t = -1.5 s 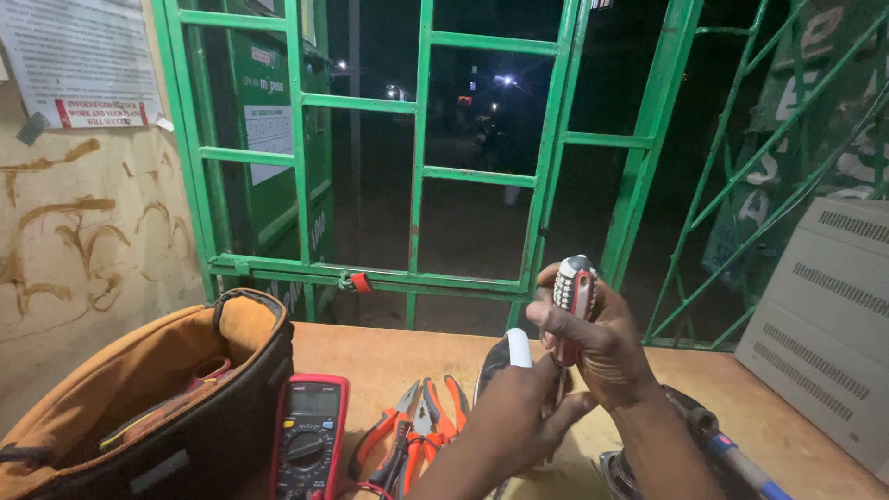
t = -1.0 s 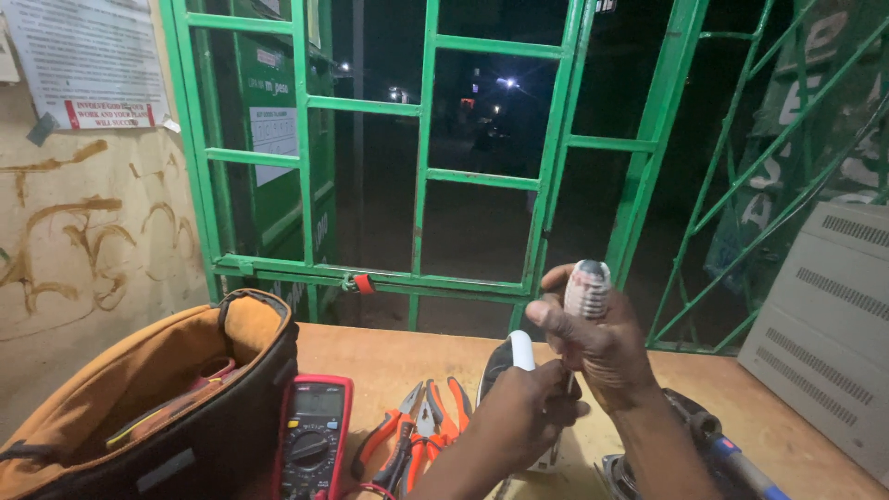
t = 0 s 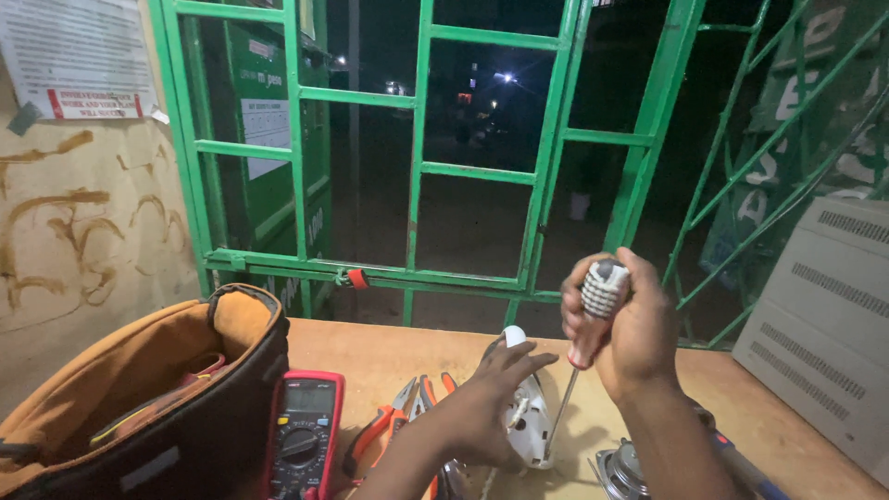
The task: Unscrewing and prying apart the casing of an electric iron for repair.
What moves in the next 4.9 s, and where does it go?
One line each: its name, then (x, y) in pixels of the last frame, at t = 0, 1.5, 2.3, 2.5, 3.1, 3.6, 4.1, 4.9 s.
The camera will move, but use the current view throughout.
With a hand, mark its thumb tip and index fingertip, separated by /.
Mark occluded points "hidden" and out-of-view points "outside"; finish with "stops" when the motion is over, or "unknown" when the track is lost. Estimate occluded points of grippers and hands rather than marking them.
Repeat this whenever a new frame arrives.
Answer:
black and white electric iron: (525, 410) (523, 406) (519, 416) (509, 408) (493, 399) (505, 409) (507, 414) (505, 416)
stars-and-stripes screwdriver: (593, 319) (607, 315) (546, 333) (552, 331) (548, 332) (503, 322) (513, 327) (504, 320)
white iron handle cover: (517, 342) (513, 342) (511, 344) (512, 351) (501, 353) (512, 376) stops
left hand: (521, 474)/(554, 357) (504, 468)/(545, 359) (507, 479)/(518, 346) (494, 488)/(502, 343) (488, 492)/(515, 366) (487, 483)/(516, 375) (491, 484)/(517, 377) (491, 484)/(519, 390)
right hand: (620, 253)/(577, 282) (653, 241)/(589, 285) (581, 265)/(531, 308) (579, 266)/(539, 305) (584, 267)/(543, 309) (524, 263)/(496, 282) (527, 266)/(526, 283) (519, 260)/(512, 264)

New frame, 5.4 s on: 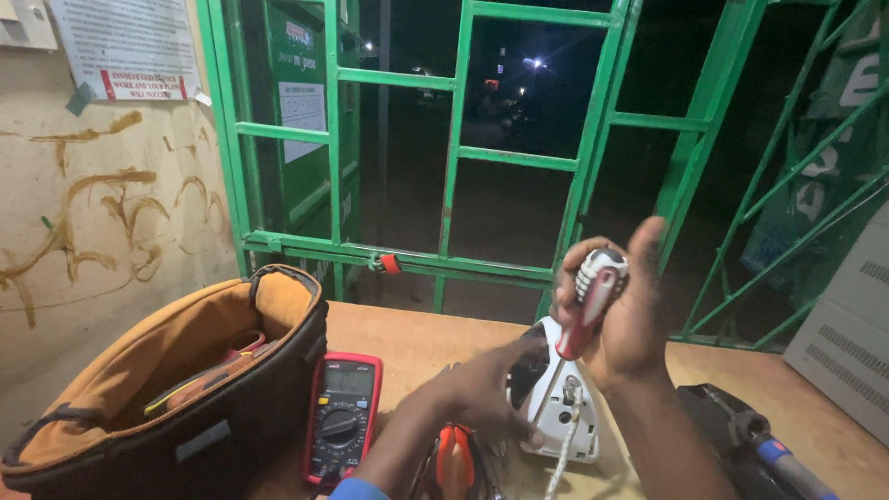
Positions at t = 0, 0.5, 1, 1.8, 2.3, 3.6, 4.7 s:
stars-and-stripes screwdriver: (586, 308) (576, 298) (592, 300) (571, 295) (576, 297) (574, 312) (500, 377)
left hand: (535, 444)/(548, 361) (568, 388)/(547, 392) (552, 391)/(571, 392) (566, 378)/(561, 380) (558, 383)/(549, 383) (574, 397)/(570, 395) (499, 427)/(479, 401)
right hand: (661, 229)/(568, 268) (552, 262)/(578, 238) (645, 240)/(580, 250) (522, 282)/(547, 258) (523, 281)/(552, 258) (534, 261)/(549, 267) (543, 358)/(579, 362)

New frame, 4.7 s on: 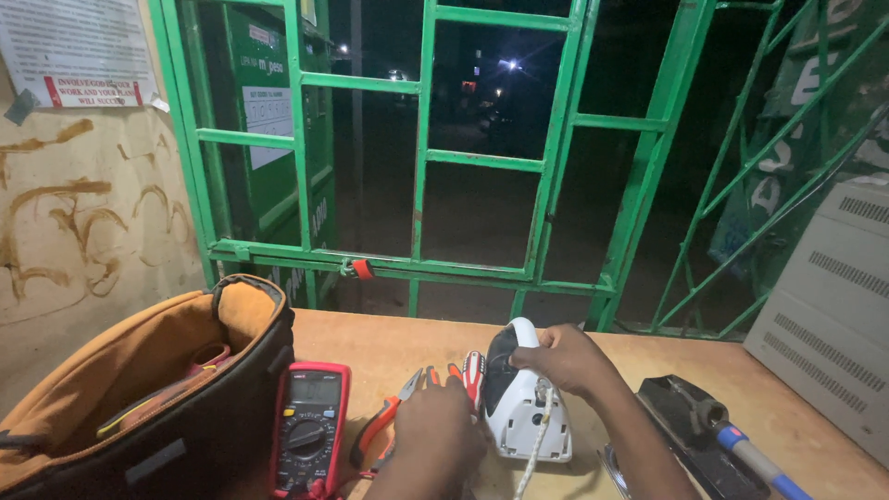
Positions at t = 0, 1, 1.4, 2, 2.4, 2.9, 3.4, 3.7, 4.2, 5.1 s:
black and white electric iron: (525, 397) (527, 395) (527, 397) (527, 397) (529, 395) (537, 400) (555, 408) (555, 400) (537, 383) (521, 386)
white iron handle cover: (529, 350) (528, 348) (529, 345) (531, 344) (534, 344) (535, 349) (551, 352) (559, 341) (546, 327) (531, 359)
left hand: (474, 430)/(455, 405) (489, 467)/(497, 462) (491, 457)/(495, 453) (489, 459)/(493, 454) (494, 462)/(486, 458) (499, 457)/(494, 447) (488, 464)/(491, 437) (491, 459)/(488, 438) (476, 419)/(490, 417) (482, 325)/(505, 364)
right hand: (515, 359)/(550, 361) (507, 356)/(543, 361) (508, 358)/(540, 362) (508, 357)/(540, 361) (513, 358)/(542, 367) (525, 355)/(532, 365) (540, 353)/(562, 360) (558, 355)/(559, 356) (547, 334)/(535, 338) (518, 411)/(513, 381)

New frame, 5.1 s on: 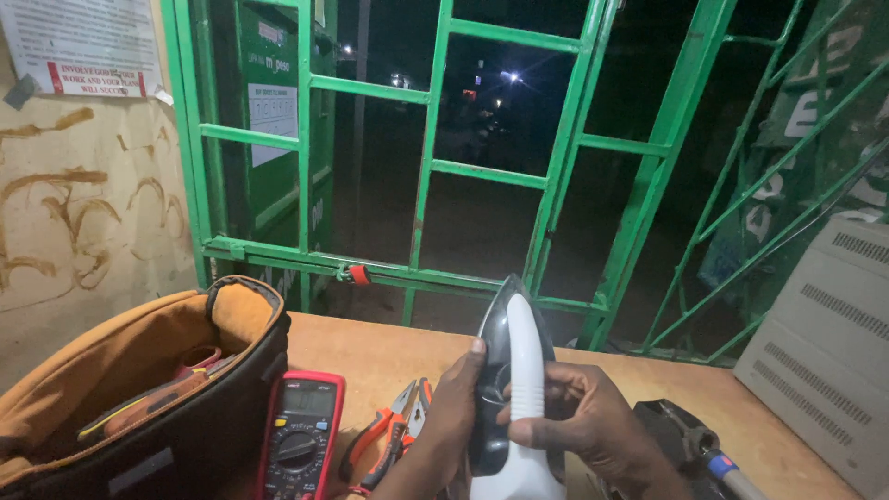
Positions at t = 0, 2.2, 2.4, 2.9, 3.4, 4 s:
black and white electric iron: (514, 403) (503, 395) (514, 402) (526, 454) (506, 471) (513, 467)
thin clear-handled tester screwdriver: hidden hidden hidden hidden (678, 495) (634, 471)
white iron handle cover: (526, 378) (503, 336) (523, 343) (553, 394) (533, 434) (510, 424)
left hand: (478, 340)/(499, 380) (517, 349)/(522, 328) (539, 359)/(547, 335) (563, 417)/(565, 406) (545, 431)/(544, 422) (405, 485)/(446, 419)

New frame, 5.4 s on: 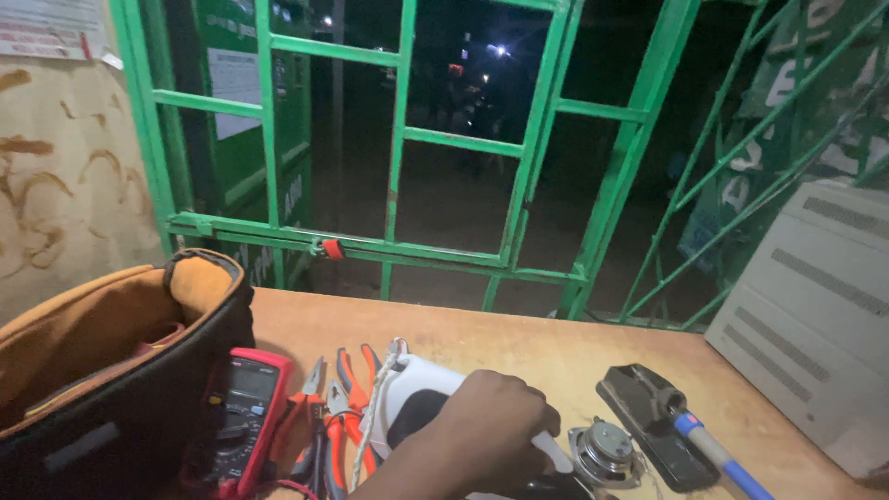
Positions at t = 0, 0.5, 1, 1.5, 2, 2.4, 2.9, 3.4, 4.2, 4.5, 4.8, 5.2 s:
black and white electric iron: (451, 424) (453, 426) (442, 419) (453, 414) (451, 408) (456, 407) (471, 402) (469, 399) (521, 353) (520, 350) (524, 356) (503, 356)
thin clear-handled tester screwdriver: hidden hidden hidden (582, 461) (583, 456) (584, 452) (588, 438) (587, 406) (561, 351) (568, 350) (553, 330) (518, 300)
white iron handle cover: (442, 382) (449, 384) (434, 371) (431, 365) (439, 364) (434, 364) (431, 360) (429, 362) (491, 318) (489, 318) (495, 326) (473, 317)
left hand: (548, 469)/(547, 438) (556, 471)/(542, 445) (524, 437)/(508, 424) (536, 422)/(525, 402) (526, 424)/(507, 412) (528, 405)/(510, 398) (551, 395)/(535, 377) (553, 382)/(534, 370) (510, 323)/(506, 305) (508, 320)/(499, 308) (510, 335)/(502, 323) (494, 328)/(486, 316)

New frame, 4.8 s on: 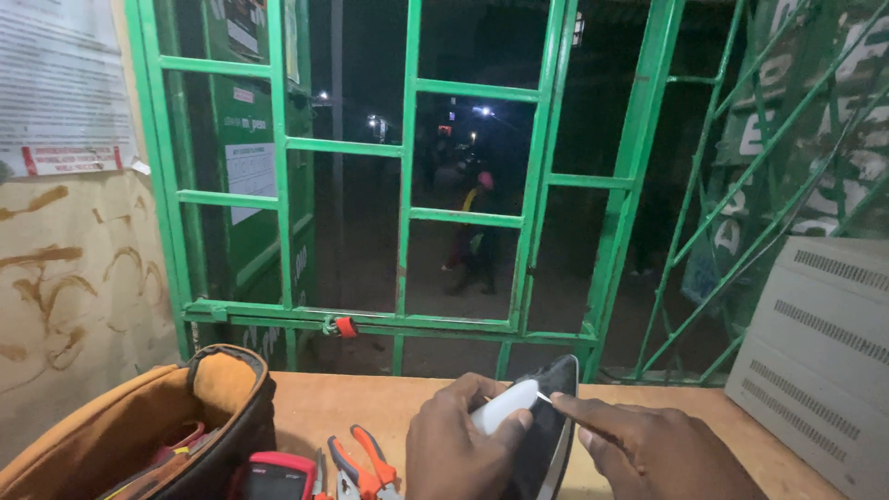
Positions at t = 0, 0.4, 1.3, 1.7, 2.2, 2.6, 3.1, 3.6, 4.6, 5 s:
black and white electric iron: (536, 437) (505, 442) (483, 453) (485, 447) (477, 420) (485, 429) (496, 429) (522, 443) (503, 473) (496, 478)
thin clear-handled tester screwdriver: (561, 407) (525, 382) hidden hidden (533, 381) (543, 384) (503, 348) (562, 347) (547, 417) (561, 409)
white iron handle cover: (504, 407) (482, 399) (472, 390) (478, 391) (470, 384) (468, 377) (462, 380) (433, 385) (470, 413) (458, 408)
left hand: (520, 417)/(511, 403) (503, 410)/(494, 397) (493, 392)/(486, 372) (496, 393)/(490, 370) (486, 380)/(475, 369) (483, 378)/(469, 373) (478, 380)/(459, 384) (457, 384)/(439, 397) (487, 432)/(461, 439) (484, 421)/(446, 444)
right hand: (578, 427)/(550, 398) (545, 404)/(539, 406) (516, 394)/(532, 389) (503, 391)/(519, 370) (526, 391)/(503, 375) (511, 395)/(508, 341) (501, 406)/(488, 368) (563, 394)/(548, 391) (541, 427)/(550, 450) (542, 421)/(548, 437)

